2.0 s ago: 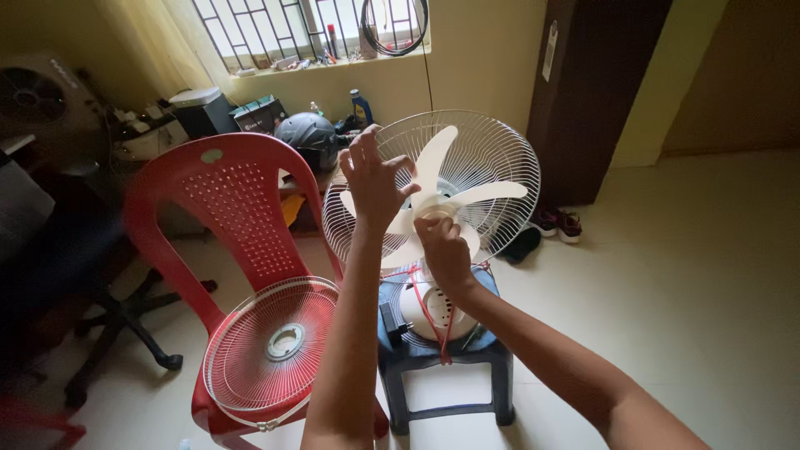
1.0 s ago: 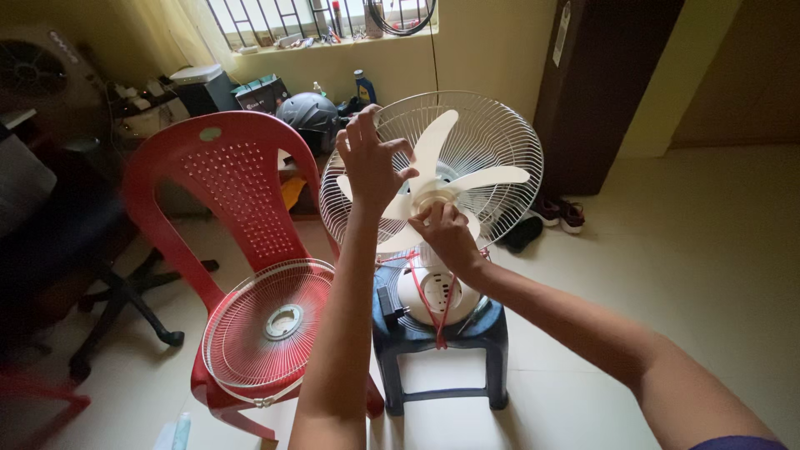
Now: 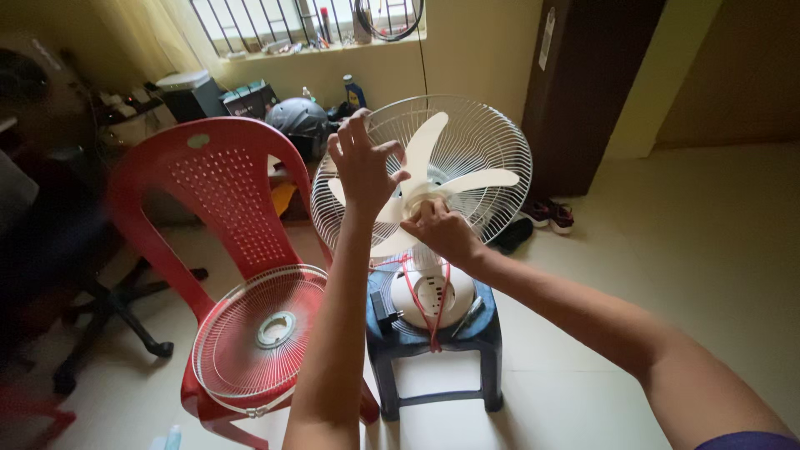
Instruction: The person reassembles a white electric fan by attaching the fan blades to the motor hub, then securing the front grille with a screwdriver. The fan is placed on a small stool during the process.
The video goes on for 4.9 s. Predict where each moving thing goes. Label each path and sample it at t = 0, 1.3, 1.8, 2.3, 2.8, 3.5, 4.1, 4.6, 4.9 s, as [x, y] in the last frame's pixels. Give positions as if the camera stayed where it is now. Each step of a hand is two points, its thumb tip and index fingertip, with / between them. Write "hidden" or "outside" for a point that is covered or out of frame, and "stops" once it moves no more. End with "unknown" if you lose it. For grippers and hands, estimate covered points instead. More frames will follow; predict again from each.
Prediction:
left hand: [414, 177]/[398, 161] [349, 192]/[320, 197] [353, 194]/[351, 199] [326, 222]/[309, 213] [329, 231]/[326, 216] [344, 207]/[326, 205] [347, 179]/[340, 183] [343, 193]/[336, 186] [395, 246]/[376, 221]
right hand: [421, 219]/[416, 218] [426, 207]/[439, 189] [423, 216]/[416, 211] [494, 160]/[498, 147] [535, 161]/[529, 152] [456, 204]/[471, 192] [428, 222]/[420, 218] [420, 226]/[425, 212] [414, 247]/[425, 210]

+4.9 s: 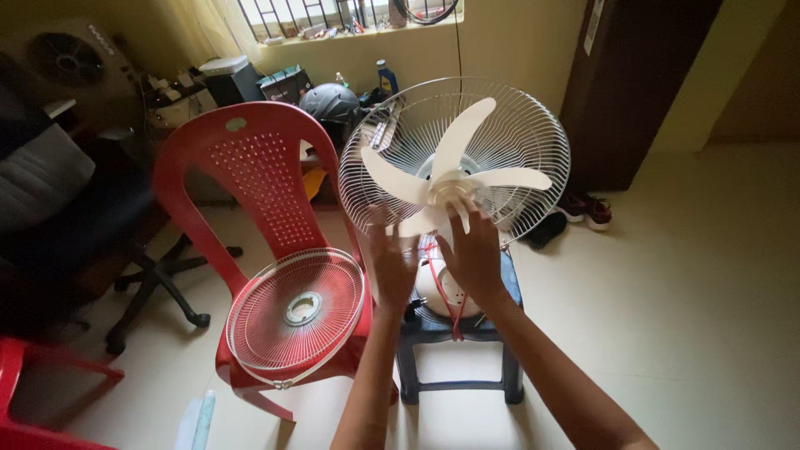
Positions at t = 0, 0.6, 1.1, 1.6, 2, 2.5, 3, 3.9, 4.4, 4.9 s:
white wire front fan grille: [298, 312] [298, 312] [298, 312] [298, 312] [291, 316] [287, 313] [285, 318] [271, 300] [296, 275] [290, 233]
left hand: [418, 237]/[400, 211] [432, 282]/[409, 234] [391, 315]/[368, 280] [332, 360]/[315, 357] [290, 368]/[294, 378] [282, 349]/[284, 358] [278, 368]/[285, 369] [281, 381]/[306, 350] [288, 335]/[307, 308] [283, 323]/[302, 296]
right hand: [437, 238]/[450, 202] [440, 262]/[456, 223] [418, 292]/[418, 258] [414, 311]/[407, 279] [408, 326]/[399, 293] [369, 355]/[350, 333] [330, 353]/[331, 351] [311, 258]/[311, 257] [352, 238]/[341, 222] [455, 239]/[433, 226]

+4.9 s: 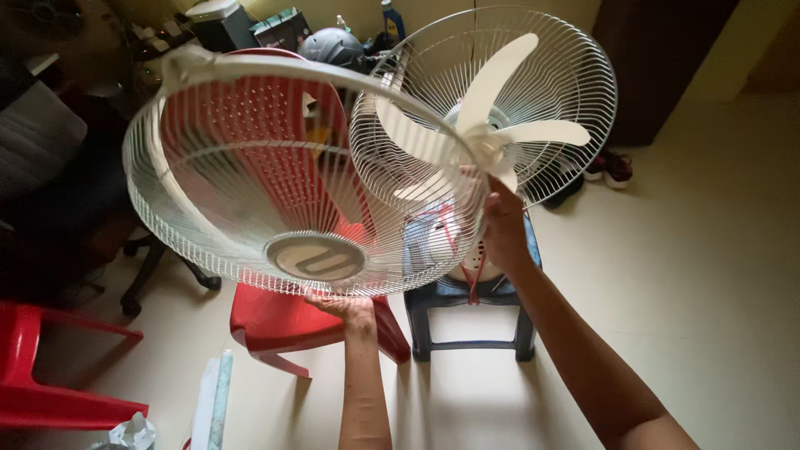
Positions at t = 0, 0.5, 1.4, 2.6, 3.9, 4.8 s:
white wire front fan grille: [306, 188] [313, 187] [343, 158] [366, 150] [353, 157] [410, 188]
left hand: [301, 283]/[318, 256] [300, 282]/[314, 256] [292, 274]/[307, 250] [297, 272]/[311, 252] [300, 273]/[314, 261] [259, 276]/[277, 268]
right hand: [488, 193]/[461, 179] [509, 216]/[495, 197] [551, 179]/[538, 175] [619, 185]/[572, 170] [604, 169]/[564, 167] [607, 171]/[574, 189]

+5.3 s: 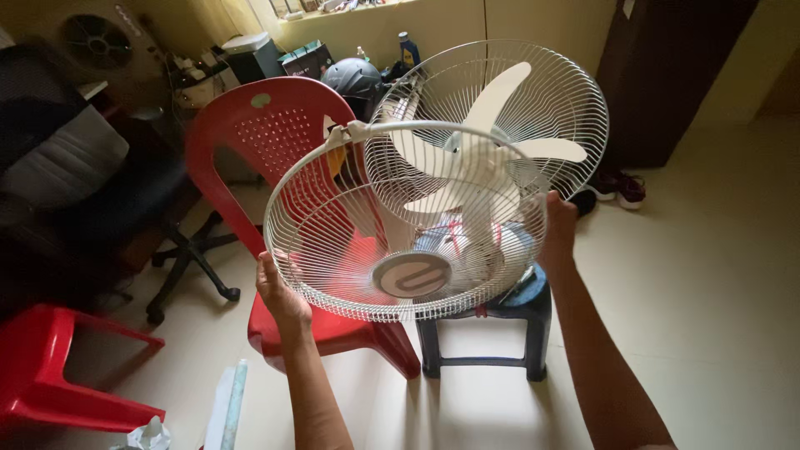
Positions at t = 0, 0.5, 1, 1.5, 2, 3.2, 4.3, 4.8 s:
white wire front fan grille: [408, 225] [405, 262] [429, 263] [489, 197] [489, 159] [477, 150] stops
left hand: [263, 259]/[280, 260] [302, 232]/[293, 255] [362, 224]/[343, 243] [370, 171]/[372, 183] [371, 106]/[368, 107] [379, 111]/[375, 102] [476, 138]/[440, 52] [398, 193]/[376, 184]
right hand: [553, 194]/[532, 213] [527, 213]/[516, 232] [495, 202]/[501, 204] [555, 108]/[565, 122] [543, 28]/[545, 41] [540, 45]/[561, 58] [492, 122]/[532, 48] [491, 119]/[532, 46]

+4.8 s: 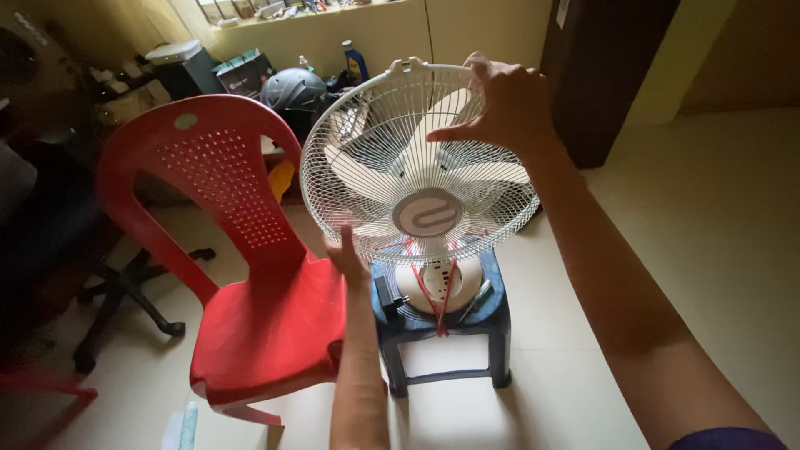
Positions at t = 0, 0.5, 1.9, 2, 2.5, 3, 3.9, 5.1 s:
left hand: [346, 220]/[323, 209] [345, 227]/[326, 218] [420, 161]/[386, 65] stops
right hand: [437, 141]/[473, 63] [436, 139]/[471, 68] [506, 233]/[504, 194] [510, 229]/[505, 194] [529, 227]/[516, 214] [544, 208]/[524, 187] [539, 91]/[511, 98] [401, 162]/[435, 43]

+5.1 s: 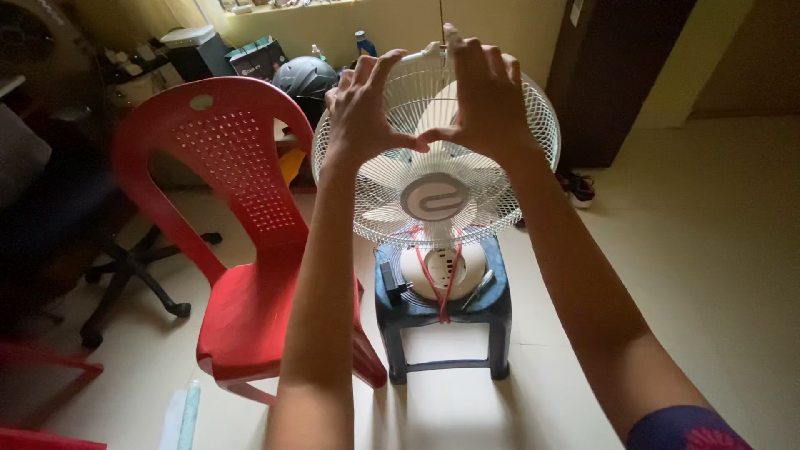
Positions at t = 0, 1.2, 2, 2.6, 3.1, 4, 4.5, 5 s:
clear-handled screwdriver: [479, 289] [479, 289] [479, 289] [479, 289] [481, 291] [495, 46] [488, 45] [486, 41]
left hand: [430, 153]/[399, 52] [403, 156]/[352, 79] [422, 150]/[396, 46] [429, 149]/[398, 36] [428, 151]/[398, 39] [431, 150]/[388, 49] [430, 150]/[388, 58] [431, 150]/[385, 51]
right hand: [413, 147]/[452, 32] [406, 150]/[432, 46] [432, 137]/[466, 57] [481, 293]/[478, 290] [499, 295]/[489, 283] [495, 53]/[500, 42] [493, 47]/[495, 39] [496, 48]/[500, 33]

